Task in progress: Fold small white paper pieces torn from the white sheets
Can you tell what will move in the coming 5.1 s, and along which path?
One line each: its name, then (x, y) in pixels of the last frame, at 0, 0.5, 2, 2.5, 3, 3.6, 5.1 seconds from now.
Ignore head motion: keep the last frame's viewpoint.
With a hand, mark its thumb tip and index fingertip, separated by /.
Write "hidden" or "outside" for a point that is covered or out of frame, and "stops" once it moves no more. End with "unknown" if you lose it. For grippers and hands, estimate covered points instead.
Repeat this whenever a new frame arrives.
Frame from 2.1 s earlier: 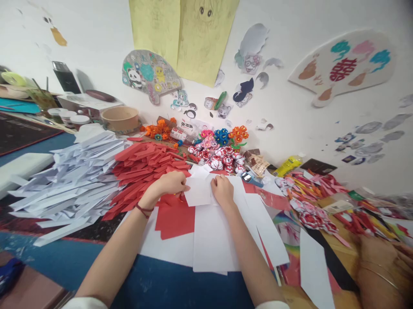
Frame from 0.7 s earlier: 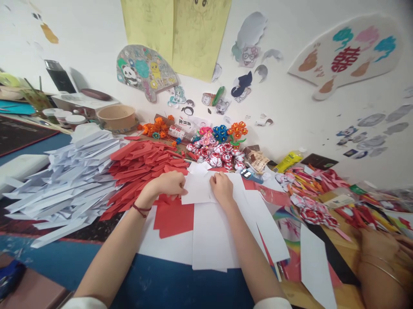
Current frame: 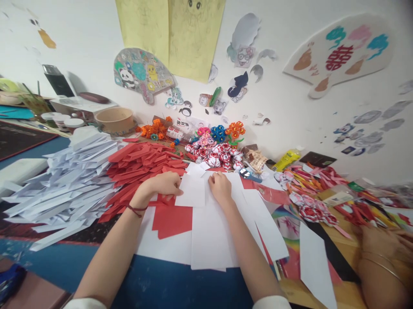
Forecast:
small white paper piece: (191, 191) (197, 175) (202, 178) (199, 174) stops
left hand: (181, 194)/(170, 197) (186, 178)/(177, 186) (203, 174)/(202, 168) (199, 171)/(198, 168) stops
right hand: (213, 177)/(213, 182) (212, 170)/(206, 174) (204, 177)/(203, 183) (208, 173)/(205, 180) stops

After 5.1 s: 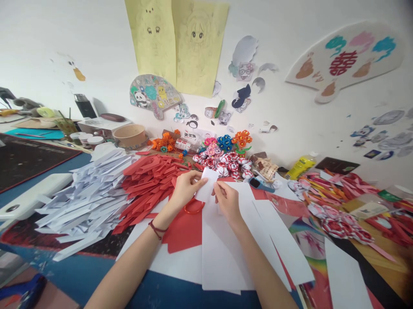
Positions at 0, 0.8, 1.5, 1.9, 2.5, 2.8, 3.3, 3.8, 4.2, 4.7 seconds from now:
small white paper piece: (206, 185) (206, 188) (203, 192) (202, 193) (203, 196) (205, 199) (211, 194) (214, 193) (211, 194) (210, 191)
left hand: (207, 179)/(205, 179) (206, 178)/(203, 179) (201, 174)/(200, 177) (201, 174)/(200, 175) (204, 177)/(201, 179) (208, 181)/(204, 184) (211, 185)/(207, 191) (211, 187)/(208, 192) (209, 188)/(206, 193) (206, 186)/(202, 192)
right hand: (216, 184)/(213, 192) (215, 186)/(212, 191) (212, 188)/(213, 197) (211, 188)/(213, 198) (209, 190)/(213, 199) (209, 189)/(213, 198) (217, 185)/(224, 198) (220, 184)/(228, 198) (218, 184)/(224, 197) (214, 184)/(222, 196)

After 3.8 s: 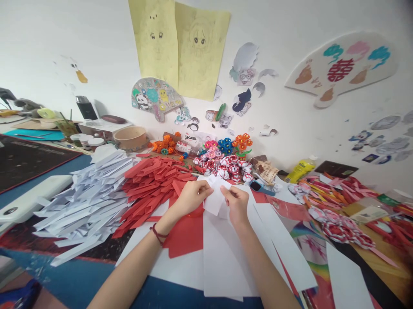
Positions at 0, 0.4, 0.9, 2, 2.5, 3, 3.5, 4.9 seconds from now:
small white paper piece: (216, 197) (213, 197) (211, 194) (217, 190) (217, 191) (218, 193) (219, 199) (232, 196)
right hand: (222, 187)/(230, 201) (219, 187)/(226, 200) (216, 187)/(223, 199) (223, 182)/(226, 196) (222, 184)/(224, 197) (216, 189)/(220, 200) (220, 187)/(220, 193) (241, 182)/(244, 190)

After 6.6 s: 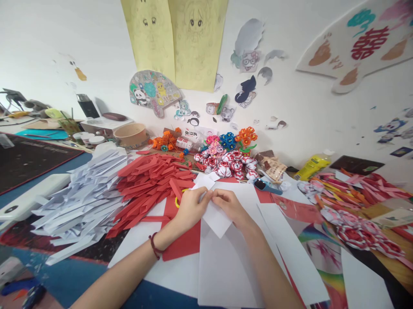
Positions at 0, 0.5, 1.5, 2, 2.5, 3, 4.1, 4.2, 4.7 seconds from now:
small white paper piece: (217, 216) (217, 216) (201, 193) (207, 192) (215, 186) stops
left hand: (211, 192)/(203, 203) (210, 190)/(201, 203) (190, 174)/(184, 188) (199, 177)/(200, 185) (206, 190)/(207, 184) (218, 198)/(217, 205) (217, 197)/(217, 198) (217, 196)/(216, 198) (216, 195)/(214, 198)
right hand: (212, 198)/(215, 204) (214, 200)/(218, 204) (222, 199)/(221, 207) (206, 203)/(204, 195) (218, 187)/(218, 196) (216, 190)/(214, 194) (215, 190)/(221, 193) stops

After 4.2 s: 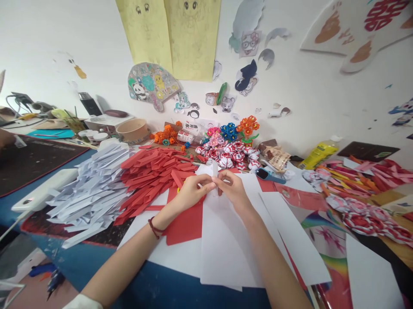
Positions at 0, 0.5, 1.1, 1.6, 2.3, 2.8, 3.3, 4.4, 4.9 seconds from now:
left hand: (216, 184)/(217, 187) (216, 182)/(214, 186) (215, 184)/(214, 189) (212, 181)/(209, 190) (217, 188)/(219, 190) (216, 186)/(218, 191) (216, 186)/(220, 177) (209, 180)/(211, 187) (211, 183)/(215, 185)
right hand: (215, 178)/(221, 181) (216, 178)/(219, 180) (215, 178)/(216, 181) (213, 178)/(212, 183) (215, 178)/(217, 183) (214, 177)/(217, 183) (217, 175)/(217, 184) (213, 178)/(213, 186) (213, 178)/(214, 187)

